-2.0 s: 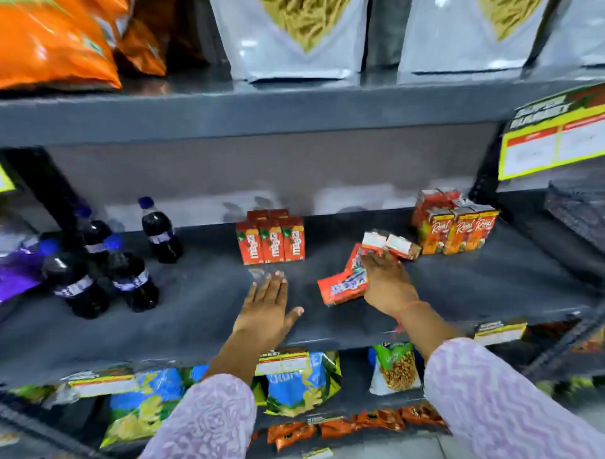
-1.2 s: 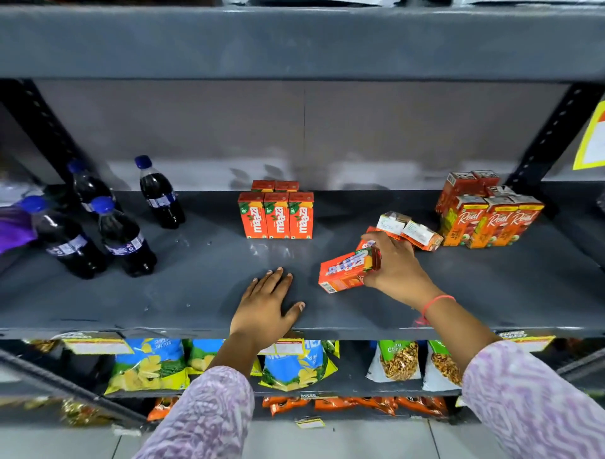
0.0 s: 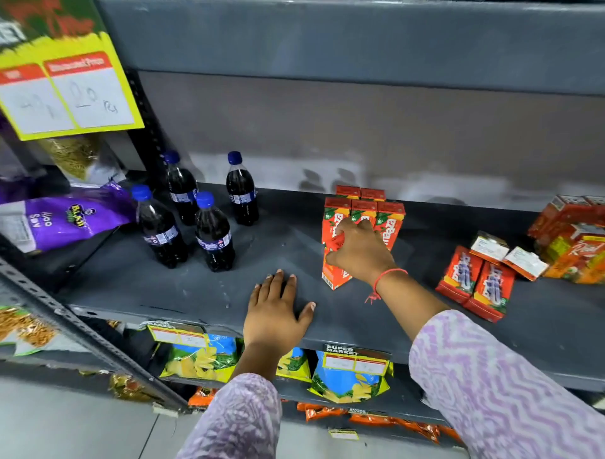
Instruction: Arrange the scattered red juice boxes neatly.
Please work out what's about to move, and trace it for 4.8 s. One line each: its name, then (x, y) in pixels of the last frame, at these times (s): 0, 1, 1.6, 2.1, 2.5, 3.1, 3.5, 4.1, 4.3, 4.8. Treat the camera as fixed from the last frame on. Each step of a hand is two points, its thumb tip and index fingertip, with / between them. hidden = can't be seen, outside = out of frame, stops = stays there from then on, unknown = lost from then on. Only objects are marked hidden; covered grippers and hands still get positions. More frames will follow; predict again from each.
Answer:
red Maaza juice box: (491, 291) (491, 291) (491, 291) (491, 291) (503, 281) (473, 305) (477, 307) (422, 258) (397, 255) (385, 258)
left hand: (311, 304)/(292, 271) (311, 302)/(291, 271) (316, 308)/(291, 273) (376, 323)/(340, 291) (379, 325)/(339, 298) (383, 320)/(342, 287) (381, 322)/(341, 289) (338, 307)/(304, 276) stops
right hand: (329, 256)/(337, 230) (331, 254)/(339, 245) (359, 260)/(352, 230) (473, 317)/(475, 280) (468, 304)/(478, 279) (511, 301)/(479, 269) (510, 323)/(499, 283) (424, 256)/(426, 241) (396, 254)/(400, 242) (381, 258)/(383, 231)

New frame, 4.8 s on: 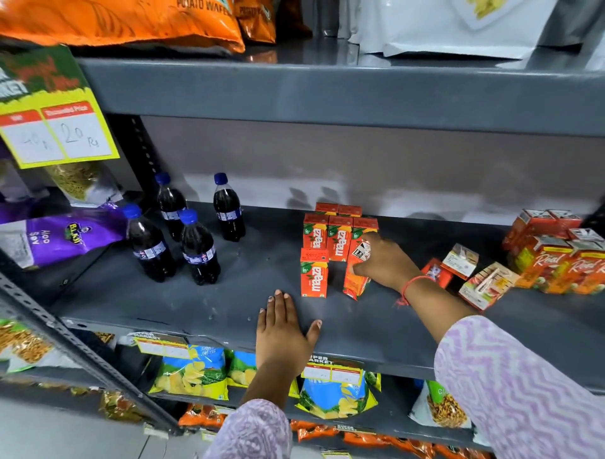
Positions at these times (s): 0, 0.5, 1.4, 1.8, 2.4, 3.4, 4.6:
red Maaza juice box: (358, 270) (359, 269) (357, 280) (355, 275) (349, 272) (343, 275) (343, 275)
red Maaza juice box: (435, 274) (435, 274) (435, 274) (435, 274) (435, 274) (428, 280) (409, 282)
right hand: (353, 269)/(357, 244) (354, 293)/(371, 280) (370, 287)/(337, 243) (362, 287)/(353, 259) (345, 297)/(346, 274) (399, 298)/(408, 279) (405, 279)/(427, 248)

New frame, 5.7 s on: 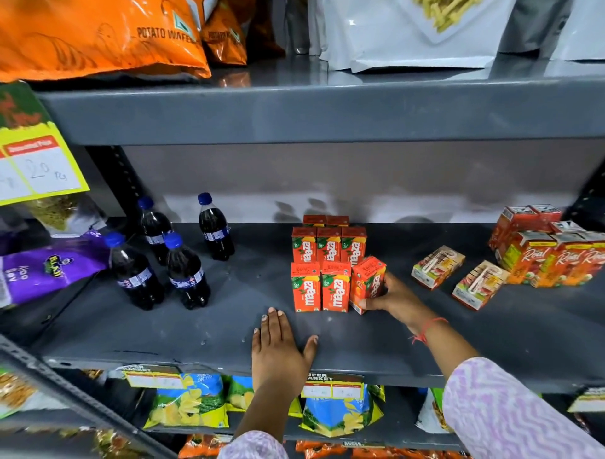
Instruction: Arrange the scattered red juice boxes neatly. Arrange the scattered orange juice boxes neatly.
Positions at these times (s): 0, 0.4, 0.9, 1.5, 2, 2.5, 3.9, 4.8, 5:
orange Real juice box: (480, 284) (480, 284) (480, 284) (489, 282) (502, 299) (492, 292) (566, 299) (561, 293) (559, 292)
left hand: (311, 332)/(275, 304) (311, 333)/(275, 305) (311, 332)/(275, 305) (392, 348)/(351, 342) (439, 340)/(392, 318) stops
right hand: (356, 309)/(359, 277) (345, 303)/(362, 280) (359, 304)/(377, 286) (464, 305)/(459, 273) (500, 285)/(489, 274) (463, 299)/(494, 264) (575, 302)/(566, 259) (563, 290)/(588, 275) (558, 288)/(588, 275)

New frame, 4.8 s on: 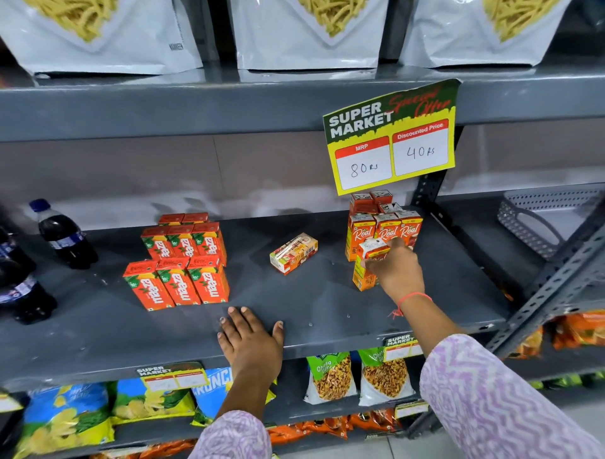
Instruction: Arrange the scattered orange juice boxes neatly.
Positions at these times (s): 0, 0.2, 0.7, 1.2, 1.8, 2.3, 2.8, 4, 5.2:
orange Real juice box: (294, 254) (294, 254) (294, 254) (292, 253) (312, 297) (394, 301) (414, 260) (412, 260) (404, 261)
left hand: (276, 320)/(239, 305) (276, 320)/(239, 305) (282, 314)/(251, 295) (285, 329)/(260, 321) (279, 328)/(256, 319) (308, 311)/(279, 294) (310, 310)/(279, 296) (309, 310)/(281, 289) (375, 275)/(375, 269)
right hand: (365, 261)/(388, 246) (363, 260)/(388, 247) (320, 262)/(322, 259) (289, 264)/(271, 248) (316, 310)/(290, 302) (401, 308)/(378, 281) (422, 270)/(417, 241) (406, 275)/(410, 270) (408, 271)/(396, 264)

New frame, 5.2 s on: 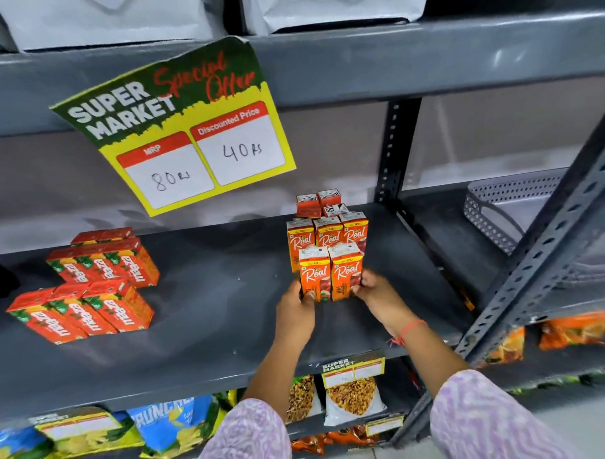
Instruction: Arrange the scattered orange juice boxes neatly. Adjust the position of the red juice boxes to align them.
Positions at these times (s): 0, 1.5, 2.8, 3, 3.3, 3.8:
red Maaza juice box: (45, 317) (45, 317) (55, 314) (54, 313) (44, 320) (27, 348)
red Maaza juice box: (82, 310) (82, 310) (92, 308) (91, 309) (82, 314) (69, 340)
red Maaza juice box: (119, 306) (119, 306) (135, 303) (134, 304) (127, 306) (117, 330)
orange Real juice box: (315, 274) (322, 301) stops
orange Real juice box: (346, 272) (356, 295) stops
left hand: (312, 289)/(315, 282) (301, 343)/(296, 307) (65, 328)/(69, 318) (65, 330)/(70, 318) (55, 344)/(66, 333) (28, 381)/(37, 366)
right hand: (351, 283)/(340, 274) (378, 334)/(372, 295) (114, 318)/(126, 304) (111, 318)/(122, 302) (122, 322)/(98, 324) (116, 354)/(105, 350)

